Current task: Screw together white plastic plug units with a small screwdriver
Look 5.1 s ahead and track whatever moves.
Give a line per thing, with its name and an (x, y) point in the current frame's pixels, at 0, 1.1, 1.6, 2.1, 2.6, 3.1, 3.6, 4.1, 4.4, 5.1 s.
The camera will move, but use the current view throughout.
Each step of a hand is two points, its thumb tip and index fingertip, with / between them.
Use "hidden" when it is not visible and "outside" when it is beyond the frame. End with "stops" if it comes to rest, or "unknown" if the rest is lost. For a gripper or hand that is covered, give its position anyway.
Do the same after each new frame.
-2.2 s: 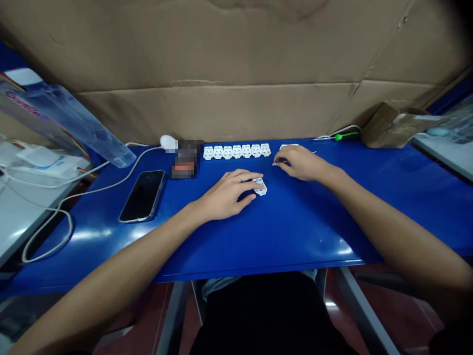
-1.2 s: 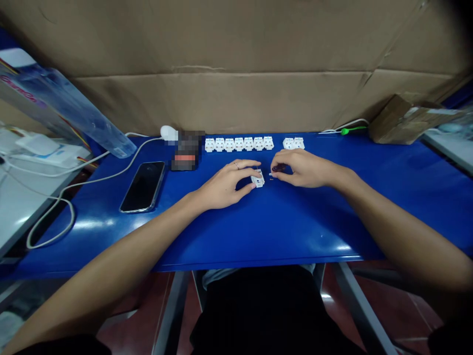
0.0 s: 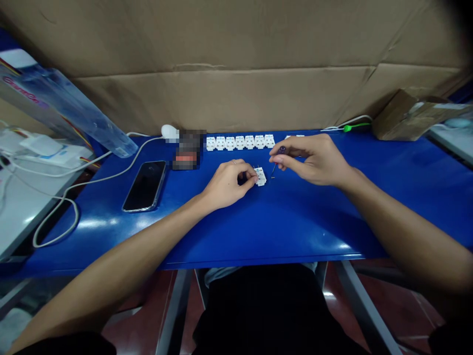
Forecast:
small purple-handled screwdriver: (279, 159) (283, 151) (285, 148) (283, 149) (278, 154) (279, 156) (278, 156) (274, 159) stops
left hand: (256, 177)/(258, 181) (259, 174)/(261, 175) (263, 177)/(263, 169) (257, 179)/(258, 179) (259, 180)/(260, 181) (255, 184)/(257, 184) (256, 181)/(256, 183) (257, 182)/(256, 184) (257, 182)/(256, 185) (255, 187)/(258, 186)
right hand: (272, 159)/(268, 159) (281, 151)/(274, 149) (280, 155)/(279, 142) (276, 158)/(273, 143) (272, 162)/(268, 148) (272, 163)/(269, 149) (272, 163)/(269, 149) (267, 170)/(264, 155) (265, 172)/(261, 158) (266, 172)/(260, 158)

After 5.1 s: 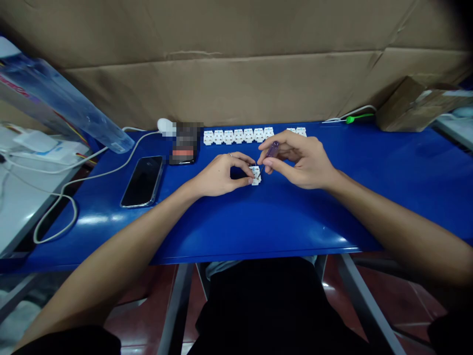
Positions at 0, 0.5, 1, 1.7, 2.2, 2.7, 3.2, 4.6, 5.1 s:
right hand: (264, 165)/(259, 151) (264, 165)/(258, 151) (265, 166)/(257, 138) (267, 163)/(254, 139) (264, 161)/(253, 138) (268, 158)/(254, 138) (262, 165)/(257, 139) (266, 160)/(250, 137) (266, 161)/(253, 139)

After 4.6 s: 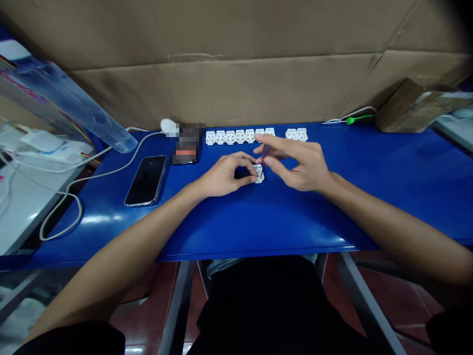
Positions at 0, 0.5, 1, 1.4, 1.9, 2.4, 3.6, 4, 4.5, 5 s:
right hand: (268, 160)/(253, 137) (267, 161)/(256, 140) (264, 161)/(256, 141) (268, 159)/(251, 139) (268, 160)/(253, 141) (263, 163)/(259, 141) (268, 162)/(251, 143) (264, 159)/(256, 149) (266, 160)/(252, 140) (265, 162)/(256, 153)

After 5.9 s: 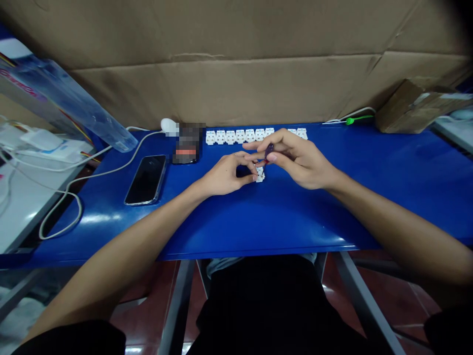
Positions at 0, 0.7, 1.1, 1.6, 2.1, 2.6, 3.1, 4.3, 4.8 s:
small purple-handled screwdriver: (268, 155) (268, 152) (266, 152) (269, 151) (272, 146) (300, 125) (300, 128) (285, 136) (285, 140)
left hand: (258, 177)/(258, 178) (259, 177)/(258, 178) (259, 176)/(259, 177) (260, 176)/(258, 177) (257, 175)/(258, 176) (255, 178)/(257, 174) (256, 179)/(258, 171) (262, 164)/(263, 166) (262, 166)/(262, 167)
right hand: (268, 161)/(256, 152) (263, 155)/(266, 147) (267, 154)/(258, 139) (265, 155)/(262, 147) (267, 148)/(267, 136) (292, 122)/(298, 118) (289, 126)/(294, 121) (294, 123)/(294, 116) (277, 145)/(281, 121)

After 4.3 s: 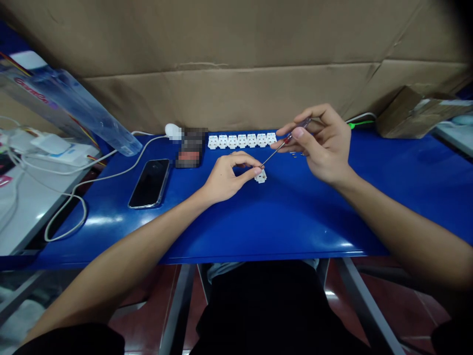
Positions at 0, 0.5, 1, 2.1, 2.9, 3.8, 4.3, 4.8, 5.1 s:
small purple-handled screwdriver: (287, 141) (287, 145) (276, 152) (269, 157) (270, 155) stops
left hand: (263, 168)/(264, 170) (264, 170)/(264, 171) (255, 178)/(258, 174) (257, 181)/(260, 178) (257, 179)/(261, 177) (257, 177)/(261, 178) stops
right hand: (295, 129)/(295, 122) (278, 150)/(283, 127) (268, 161)/(268, 138) (270, 164)/(259, 142) (269, 162)/(260, 142) (267, 160)/(261, 138) (271, 155)/(267, 135) (272, 155)/(264, 138) (274, 154)/(261, 136)

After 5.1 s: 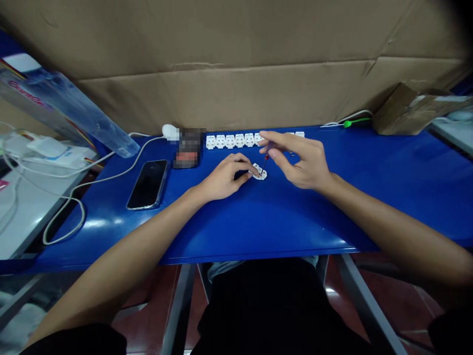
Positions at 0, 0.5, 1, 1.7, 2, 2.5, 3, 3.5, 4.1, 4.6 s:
right hand: (271, 153)/(257, 136) (266, 161)/(256, 142) (265, 157)/(261, 137) (267, 157)/(258, 137) (267, 157)/(261, 140) (268, 157)/(259, 142) (267, 160)/(253, 143) (267, 160)/(254, 143) (265, 160)/(258, 144) (266, 159)/(261, 148)

